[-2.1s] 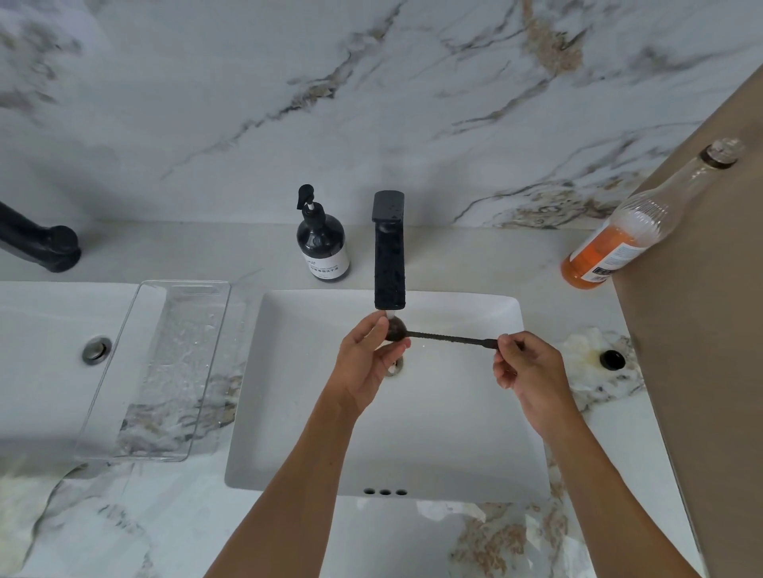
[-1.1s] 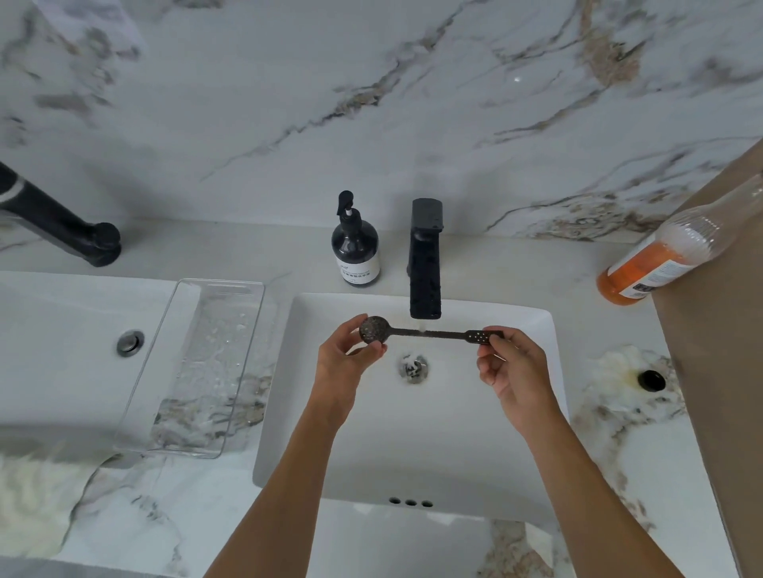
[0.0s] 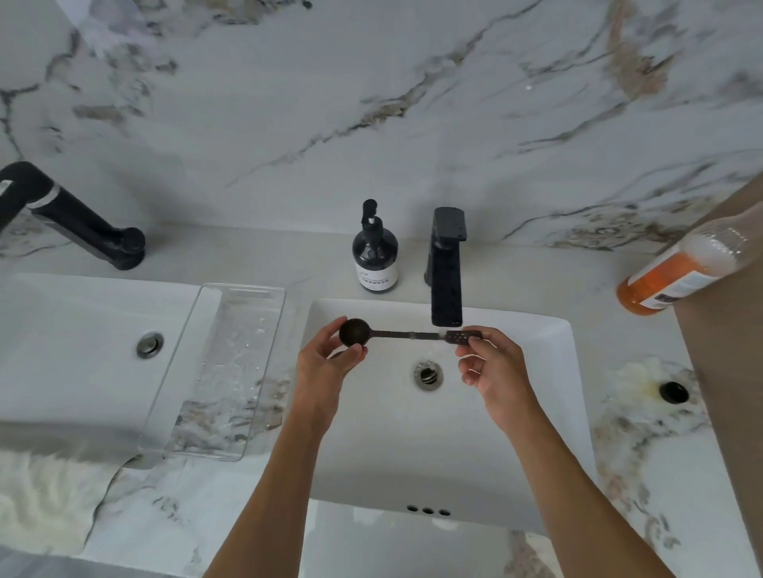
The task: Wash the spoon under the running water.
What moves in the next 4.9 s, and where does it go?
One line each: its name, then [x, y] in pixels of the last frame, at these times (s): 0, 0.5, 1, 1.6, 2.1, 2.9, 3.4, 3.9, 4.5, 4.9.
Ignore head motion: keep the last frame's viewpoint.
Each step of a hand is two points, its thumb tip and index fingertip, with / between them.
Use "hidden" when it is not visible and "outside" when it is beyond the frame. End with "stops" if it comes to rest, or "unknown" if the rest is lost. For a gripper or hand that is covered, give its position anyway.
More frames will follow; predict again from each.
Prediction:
dark brown long-handled spoon: [411, 335] [481, 338] [499, 351] [486, 342] [412, 341] [433, 341] [504, 343] [497, 350] [494, 353] [477, 364]
left hand: [364, 352]/[349, 322] [427, 347]/[416, 316] [447, 354]/[444, 338] [430, 351]/[420, 321] [362, 355]/[350, 328] [383, 356]/[371, 326] [447, 354]/[442, 324] [437, 362]/[433, 346] [443, 360]/[438, 328] [435, 346]/[425, 325]
right hand: [468, 343]/[458, 335] [539, 353]/[532, 344] [569, 358]/[562, 358] [546, 352]/[543, 341] [472, 345]/[466, 336] [495, 346]/[488, 338] [568, 357]/[567, 347] [568, 362]/[563, 349] [562, 365]/[561, 355] [527, 406]/[504, 387]

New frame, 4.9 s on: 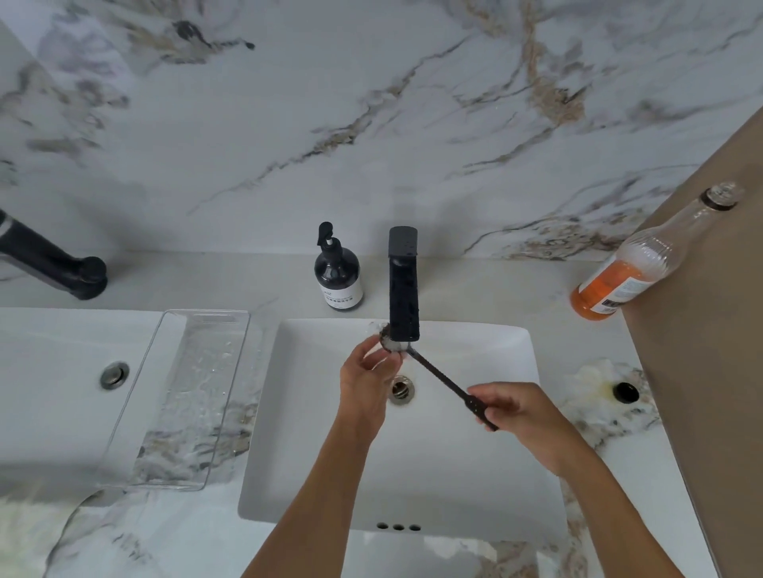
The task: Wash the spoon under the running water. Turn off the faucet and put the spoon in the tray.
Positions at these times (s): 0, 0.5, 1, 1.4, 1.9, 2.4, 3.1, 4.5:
dark brown long-handled spoon: [440, 377] [401, 412] [335, 427] [320, 430] [350, 429] [371, 438] [383, 443] [319, 455]
left hand: [399, 361]/[390, 341] [394, 398]/[395, 385] [330, 409]/[337, 392] [316, 410]/[323, 391] [346, 402]/[350, 387] [369, 401]/[370, 390] [383, 408]/[379, 392] [308, 418]/[314, 412]
right hand: [489, 415]/[466, 398] [430, 464]/[415, 450] [406, 255]/[403, 274] [402, 294]/[403, 303] [361, 438]/[355, 442] [375, 449]/[359, 442] [384, 455]/[369, 445] [323, 464]/[315, 464]

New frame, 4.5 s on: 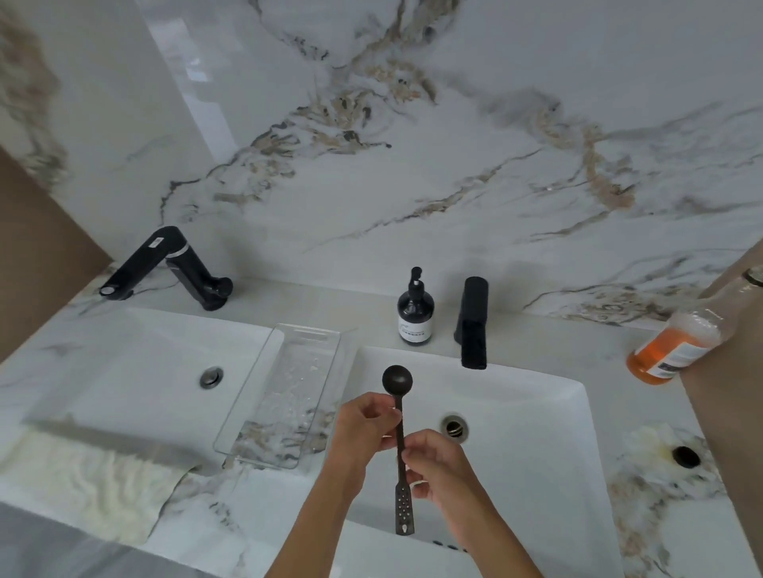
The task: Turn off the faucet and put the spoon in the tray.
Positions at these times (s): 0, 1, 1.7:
dark brown long-handled spoon: [401, 449] [287, 404] [285, 408]
left hand: [393, 418]/[399, 413] [287, 383]/[291, 377] [288, 385]/[288, 393]
right hand: [404, 457]/[397, 456] [297, 412]/[285, 413] [297, 410]/[281, 416]

